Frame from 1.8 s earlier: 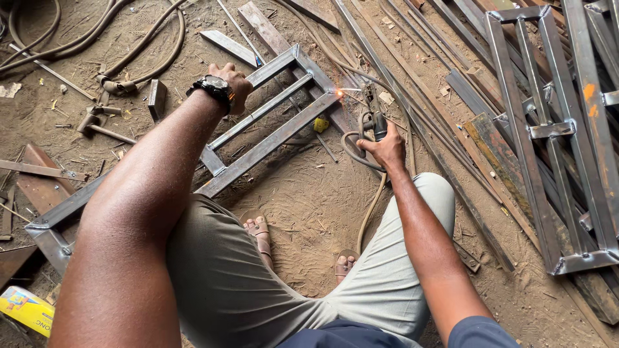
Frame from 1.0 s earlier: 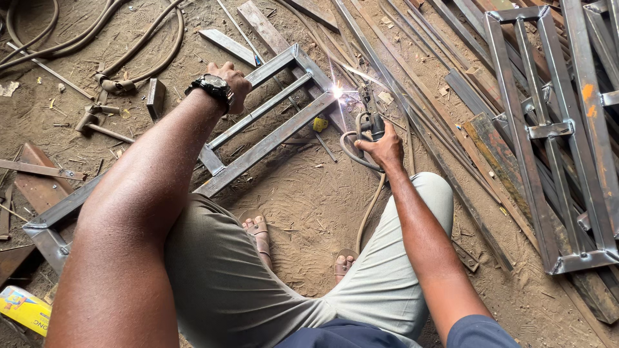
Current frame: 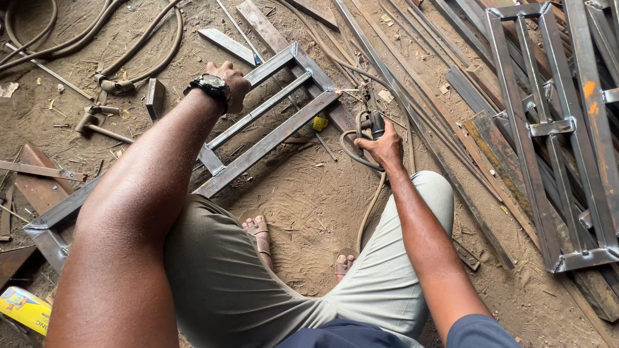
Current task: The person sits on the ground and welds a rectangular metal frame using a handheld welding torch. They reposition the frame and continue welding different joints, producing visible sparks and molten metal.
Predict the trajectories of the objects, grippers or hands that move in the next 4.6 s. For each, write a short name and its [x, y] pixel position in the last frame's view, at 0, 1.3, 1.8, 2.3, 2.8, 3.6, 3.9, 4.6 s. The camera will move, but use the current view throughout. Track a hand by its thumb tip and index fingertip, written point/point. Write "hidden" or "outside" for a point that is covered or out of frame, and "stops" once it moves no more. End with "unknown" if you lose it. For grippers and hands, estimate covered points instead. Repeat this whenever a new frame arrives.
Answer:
welding torch (electrode holder): [375, 117] [378, 119] [379, 119] [380, 119] [399, 105] [474, 86] [405, 98] [370, 105]
left hand: [233, 103]/[242, 97] [234, 102]/[242, 96] [236, 103]/[244, 98] [238, 105]/[245, 94] [233, 103]/[239, 100] [230, 109]/[225, 105] [222, 112]/[212, 114] [148, 227]/[146, 223]
right hand: [355, 138]/[379, 118] [355, 139]/[382, 118] [355, 139]/[383, 119] [355, 139]/[383, 118] [372, 126]/[391, 121] [495, 102]/[499, 91] [393, 116]/[412, 104] [356, 112]/[373, 100]

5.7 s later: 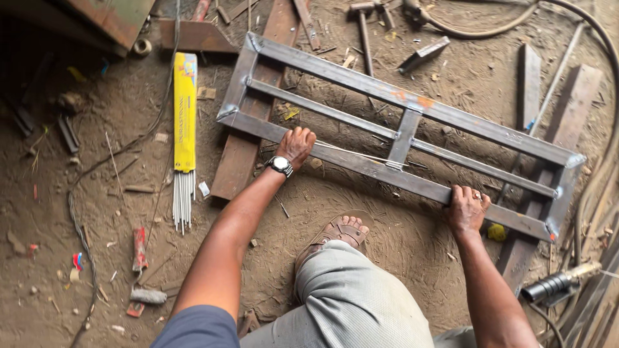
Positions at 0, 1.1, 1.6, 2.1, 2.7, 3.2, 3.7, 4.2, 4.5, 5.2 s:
rectangular steel tube frame: [403, 138] [417, 154] [418, 139] [407, 137] [399, 145] [400, 146] [420, 160] stops
welding torch (electrode holder): [559, 284] [559, 284] [559, 284] [559, 284] [559, 284] [569, 287] [590, 292] outside outside outside
spare thin welding rod: [356, 154] [406, 75] [398, 69] [389, 64] [383, 74] [372, 80] [402, 127] hidden hidden hidden
left hand: [310, 138]/[313, 134] [318, 83]/[320, 71] [344, 88]/[344, 49] [345, 90]/[339, 56] [341, 97]/[334, 66] [332, 95]/[329, 80] [356, 113]/[362, 110] [484, 106]/[465, 99] [501, 143]/[485, 133] [493, 145]/[483, 132]
right hand: [442, 204]/[453, 184] [537, 171]/[531, 147] [490, 145]/[527, 109] [443, 208]/[457, 183] [436, 211]/[448, 191] [542, 281]/[556, 290] [555, 275]/[586, 292] outside outside [568, 226]/outside

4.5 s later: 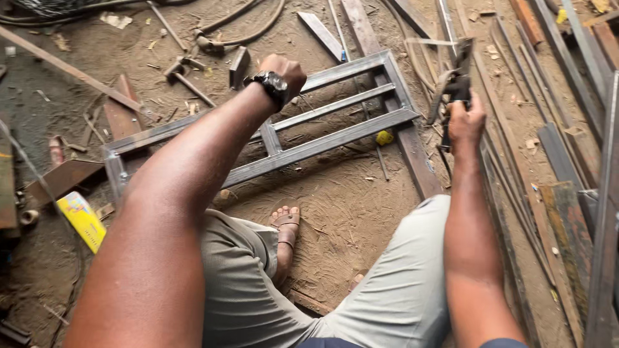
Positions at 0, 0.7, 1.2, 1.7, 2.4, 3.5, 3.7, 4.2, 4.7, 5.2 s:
welding torch (electrode holder): [459, 85] [418, 75] [415, 73] [414, 74] [427, 77] [412, 77] [408, 79] [423, 84] [421, 69] [415, 75]
left hand: [296, 82]/[283, 84] [302, 86]/[289, 84] [307, 79]/[294, 80] [303, 82]/[293, 82] [309, 83]/[297, 80] [318, 90]/[308, 85] stops
right hand: [453, 100]/[457, 88] [388, 96]/[430, 72] [385, 94]/[430, 73] [384, 97]/[429, 75] [401, 89]/[418, 89] [382, 97]/[429, 80] [381, 102]/[426, 78] [404, 89]/[417, 89] [389, 93]/[434, 70] [385, 97]/[433, 70]

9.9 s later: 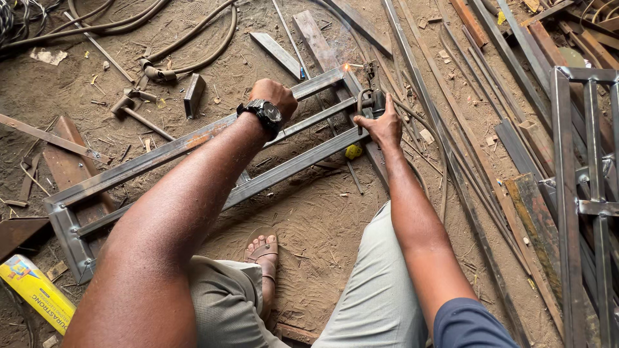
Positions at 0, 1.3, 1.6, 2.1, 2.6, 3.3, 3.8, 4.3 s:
welding torch (electrode holder): [376, 96] [371, 96] [379, 96] [362, 100] [384, 92] [375, 96] stops
left hand: [275, 112]/[264, 110] [276, 110]/[265, 108] [277, 111]/[267, 109] [278, 111]/[268, 108] [283, 114]/[271, 110] [287, 113]/[279, 110] [285, 118]/[272, 112] [286, 117]/[272, 111]
right hand: [348, 113]/[393, 84] [347, 118]/[387, 80] [355, 107]/[379, 93] [350, 128]/[370, 87] [355, 109]/[394, 86] [351, 112]/[390, 93] stops

